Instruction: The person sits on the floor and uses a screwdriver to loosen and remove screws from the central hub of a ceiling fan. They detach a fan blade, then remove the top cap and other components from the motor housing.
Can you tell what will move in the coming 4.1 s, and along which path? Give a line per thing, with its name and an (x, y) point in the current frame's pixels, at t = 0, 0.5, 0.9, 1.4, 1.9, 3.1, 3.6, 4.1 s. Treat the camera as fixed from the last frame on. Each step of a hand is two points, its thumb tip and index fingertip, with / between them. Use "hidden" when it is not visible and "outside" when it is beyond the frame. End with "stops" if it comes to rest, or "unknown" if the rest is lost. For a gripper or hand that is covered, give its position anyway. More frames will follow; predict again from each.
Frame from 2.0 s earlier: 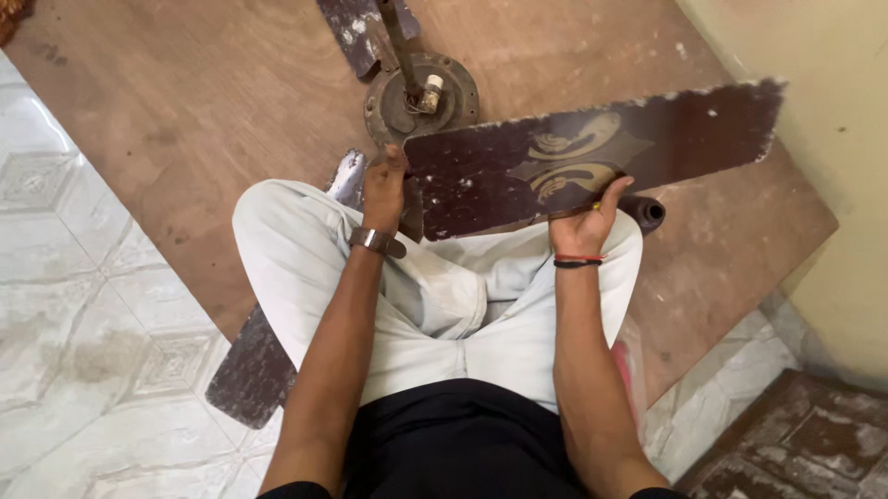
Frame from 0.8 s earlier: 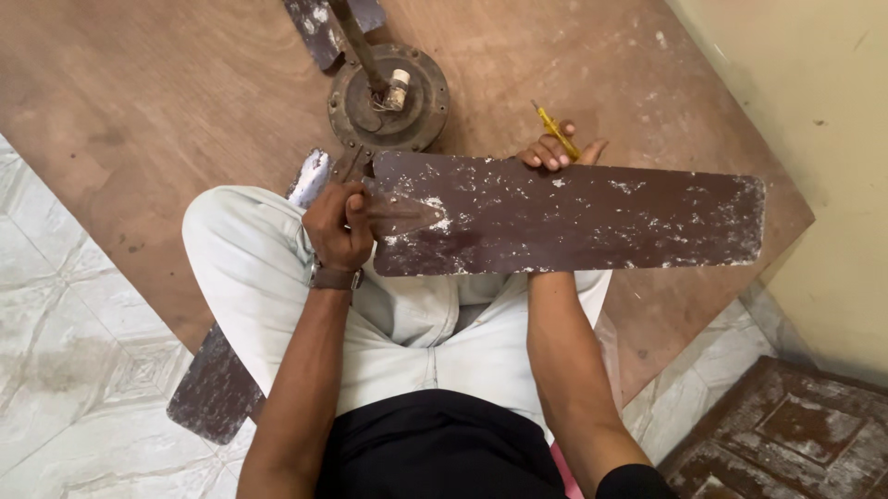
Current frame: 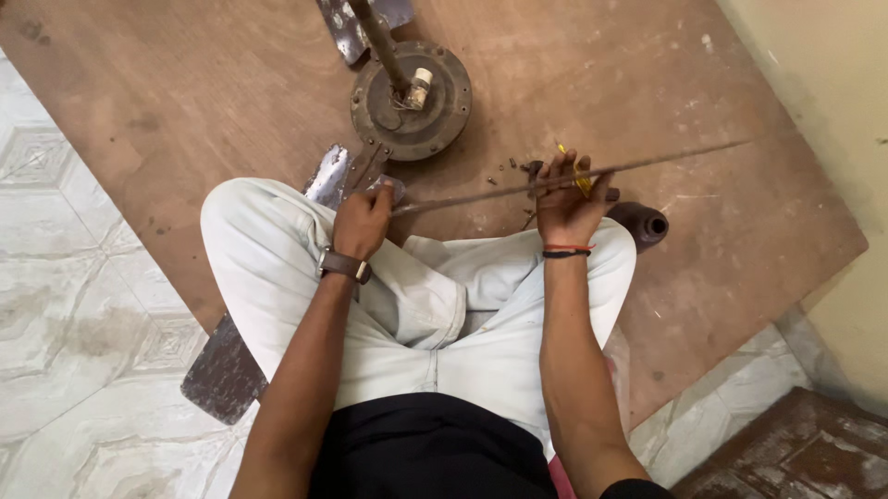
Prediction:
brown fan blade with gold ornament: (569, 177) (586, 198) (572, 200) (570, 200) (599, 192) (629, 122) (635, 130) (654, 194)
yellow screwdriver: (573, 169) (569, 136) (569, 134) (570, 140) (598, 161) hidden (623, 186) (629, 131)
left hand: (389, 183)/(386, 204) (388, 185)/(382, 202) (384, 188)/(384, 188) (389, 190)/(380, 178) (402, 205)/(398, 181) (395, 191)/(389, 177) (365, 166)/(409, 169) (422, 208)/(438, 211)
right hand: (613, 170)/(587, 157) (607, 173)/(594, 147) (605, 178)/(593, 148) (603, 170)/(595, 151) (615, 168)/(610, 161) (669, 154)/(656, 141) (655, 167)/(637, 137) (636, 169)/(631, 154)

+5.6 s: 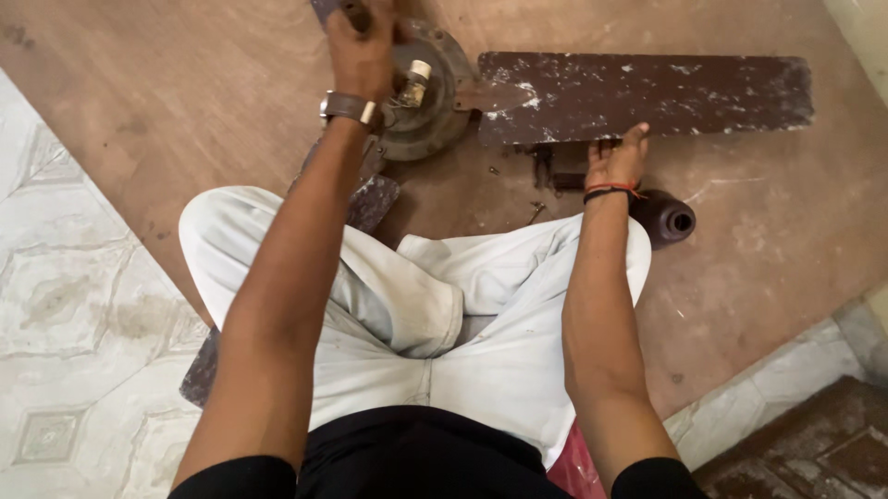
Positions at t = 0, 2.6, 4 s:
brown fan blade with gold ornament: (641, 96) (619, 92) (623, 96)
left hand: outside/(389, 24) (393, 16)/(384, 32) (420, 25)/(410, 36)
right hand: (648, 125)/(639, 120) (569, 118)/(566, 130) (573, 125)/(571, 136)

